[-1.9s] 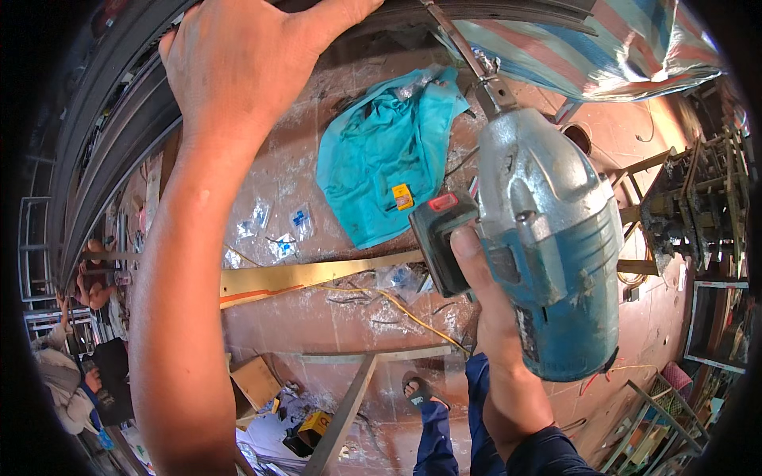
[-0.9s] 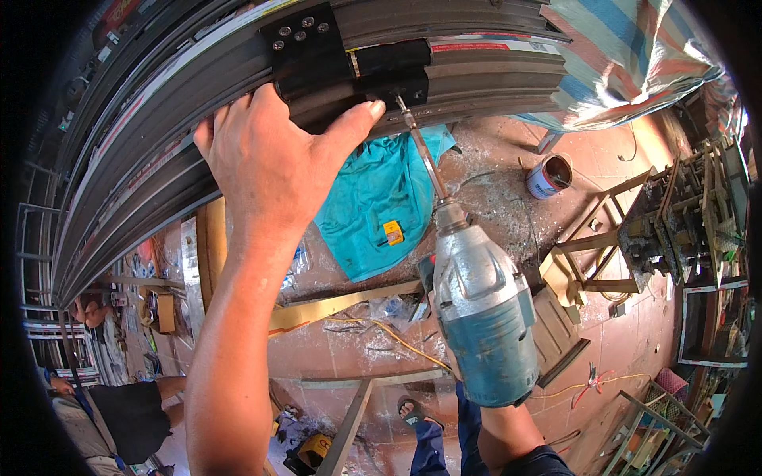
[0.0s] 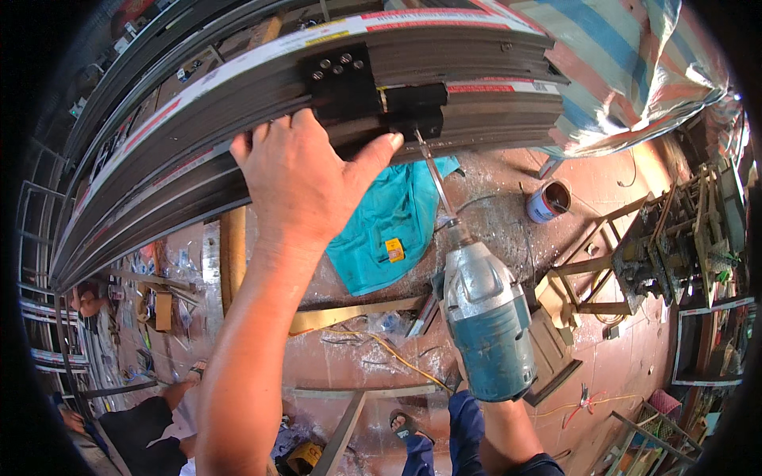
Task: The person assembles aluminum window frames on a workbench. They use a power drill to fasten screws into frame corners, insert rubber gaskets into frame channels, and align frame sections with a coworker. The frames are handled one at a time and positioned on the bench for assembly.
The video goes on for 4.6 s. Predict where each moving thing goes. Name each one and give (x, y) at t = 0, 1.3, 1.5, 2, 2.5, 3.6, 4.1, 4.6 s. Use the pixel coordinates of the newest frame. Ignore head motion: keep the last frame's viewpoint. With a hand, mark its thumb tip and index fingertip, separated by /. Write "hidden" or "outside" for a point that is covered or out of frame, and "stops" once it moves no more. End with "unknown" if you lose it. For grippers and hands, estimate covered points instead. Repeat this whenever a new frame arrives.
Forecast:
teal and silver cordless impact driver: (486, 317) (481, 314) (483, 314) (484, 308) (488, 303) (507, 362) (548, 431) (575, 420)
left hand: (390, 147)/(316, 119) (396, 146)/(322, 137) (397, 144)/(322, 135) (397, 144)/(322, 130) (392, 147)/(317, 119) (384, 207)/(309, 164) outside outside
right hand: (468, 313)/(469, 274) (481, 298)/(463, 290) (469, 307)/(464, 291) (471, 301)/(470, 276) (474, 296)/(470, 283) (496, 368)/(504, 323) (536, 447)/(540, 434) (559, 447)/(569, 438)

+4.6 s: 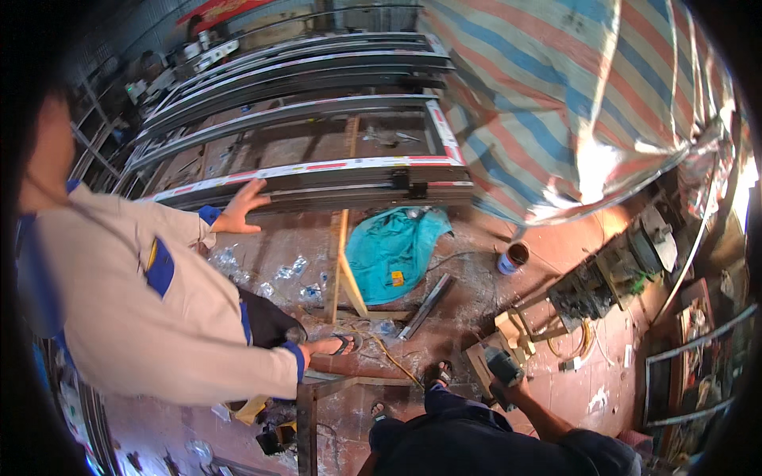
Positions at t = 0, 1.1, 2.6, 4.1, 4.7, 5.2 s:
teal and silver cordless impact driver: (502, 365) (498, 382) (429, 327) (426, 272) (427, 277) (433, 275)
small metal screw: hidden hidden (396, 251) (423, 201) (419, 206) (422, 207)
left hand: (401, 428)/(396, 423) (369, 455)/(363, 448) (392, 244)/(397, 250) (408, 211)/(392, 190) (416, 205)/(397, 186) (417, 204)/(398, 184)
right hand: (492, 383)/(501, 383) (490, 400)/(496, 393) (418, 321)/(417, 306) (415, 270)/(430, 256) (419, 273)/(427, 263) (423, 271)/(432, 263)

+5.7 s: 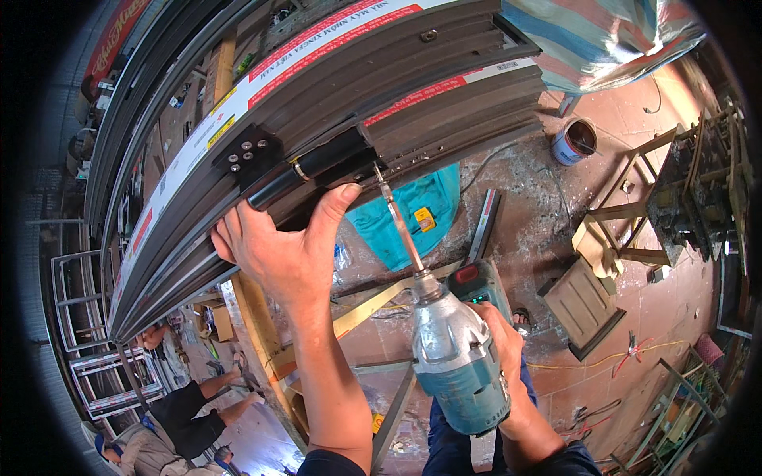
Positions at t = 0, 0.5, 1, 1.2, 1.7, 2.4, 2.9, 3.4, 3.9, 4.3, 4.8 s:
teal and silver cordless impact driver: (458, 357) (454, 350) (455, 350) (455, 345) (460, 340) (527, 366) (620, 343) (630, 322) (607, 342) (611, 340) (619, 346)
left hand: (356, 188)/(264, 168) (346, 186)/(267, 170) (346, 189)/(268, 177) (344, 190)/(269, 183) (348, 189)/(267, 177) (434, 437)/(424, 419) (442, 462)/(443, 455) (462, 439)/(465, 430) (462, 445)/(465, 438) (456, 458)/(459, 453) outside
right hand: (439, 349)/(458, 308) (452, 340)/(461, 300) (452, 334)/(457, 295) (450, 335)/(455, 292) (459, 324)/(461, 276) (524, 382)/(529, 348) (614, 367)/(622, 351) (613, 346)/(619, 332) (598, 364)/(605, 347) (601, 363)/(608, 350) (608, 372)/(614, 356)

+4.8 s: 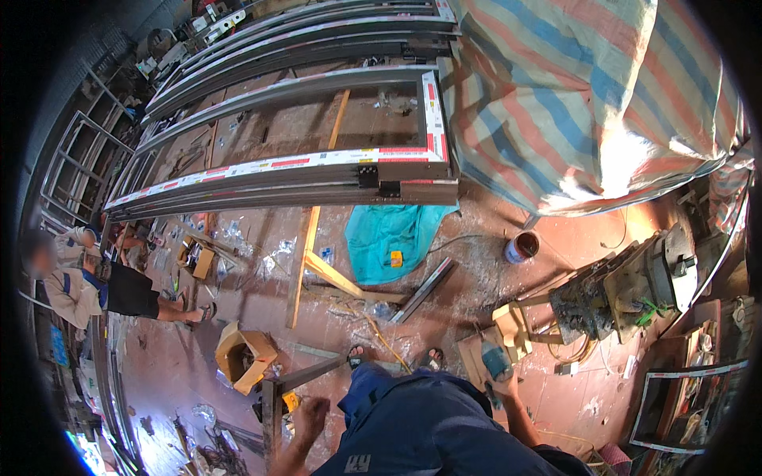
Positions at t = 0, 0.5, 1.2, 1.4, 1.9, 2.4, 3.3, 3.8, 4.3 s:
teal and silver cordless impact driver: (495, 361) (437, 347) (410, 352) (415, 344) (409, 313) (396, 318) (381, 277) (387, 274) (388, 276)
small metal screw: hidden (371, 277) (345, 278) (355, 257) (378, 235) (376, 234) (384, 197) stops
left hand: (331, 402)/(329, 402) (361, 277)/(366, 275) (343, 271)/(345, 271) (351, 254)/(354, 254) (377, 230)/(378, 230) (380, 228)/(382, 226) (377, 202)/(378, 201) (373, 198)/(354, 175) (375, 195)/(357, 176)
right hand: (484, 375)/(492, 369) (411, 354)/(417, 337) (390, 351)/(394, 338) (391, 339)/(396, 331) (385, 308)/(393, 301) (385, 302)/(385, 295) (372, 276)/(389, 255) (378, 273)/(389, 258) (395, 261)/(388, 266)

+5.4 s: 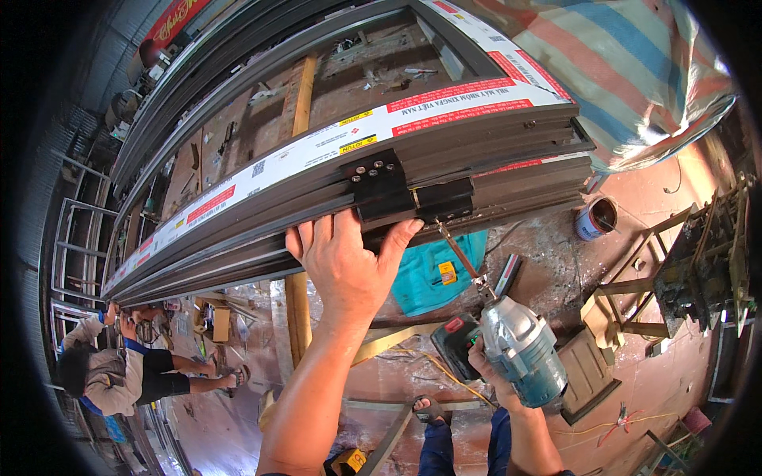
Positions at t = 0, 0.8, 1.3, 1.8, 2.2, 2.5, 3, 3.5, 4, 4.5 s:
teal and silver cordless impact driver: (518, 350) (529, 346) (528, 348) (530, 347) (527, 347) (512, 356) (546, 390) (572, 379) (581, 380) (581, 380)
small metal screw: (437, 221) (459, 219) (468, 219) (470, 218) (465, 217) hidden hidden hidden hidden hidden
left hand: (421, 226)/(356, 199) (428, 227)/(359, 189) (433, 226)/(370, 206) (429, 222)/(372, 203) (427, 222)/(372, 206) (429, 230)/(372, 211) (405, 216)/(340, 197) (287, 191)/(243, 193) (340, 216)/(299, 226) (403, 328)/(352, 262)
right hand: (478, 356)/(489, 333) (480, 356)/(496, 319) (483, 353)/(499, 329) (484, 354)/(498, 321) (485, 346)/(500, 318) (486, 340)/(499, 315) (531, 407)/(543, 388) (570, 389)/(581, 370) (548, 427)/(549, 424) (618, 398)/(615, 398)

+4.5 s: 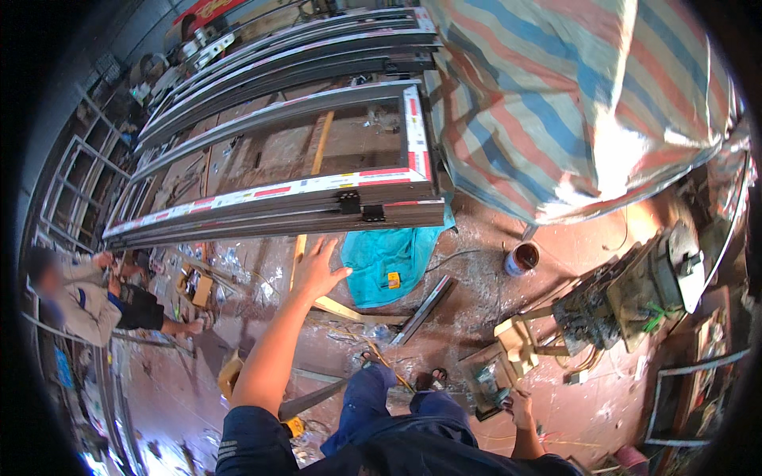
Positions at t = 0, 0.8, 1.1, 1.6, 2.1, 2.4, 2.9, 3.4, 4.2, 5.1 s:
left hand: (347, 272)/(330, 235) (308, 316)/(288, 286) (311, 315)/(291, 287) (306, 315)/(284, 290) (308, 313)/(286, 295) (308, 313)/(288, 298) (308, 309)/(289, 296) stops
right hand: (512, 390)/(510, 391) (398, 239)/(402, 201) (395, 223)/(383, 177) (377, 226)/(378, 181) (384, 223)/(379, 180) (384, 223)/(381, 179) stops

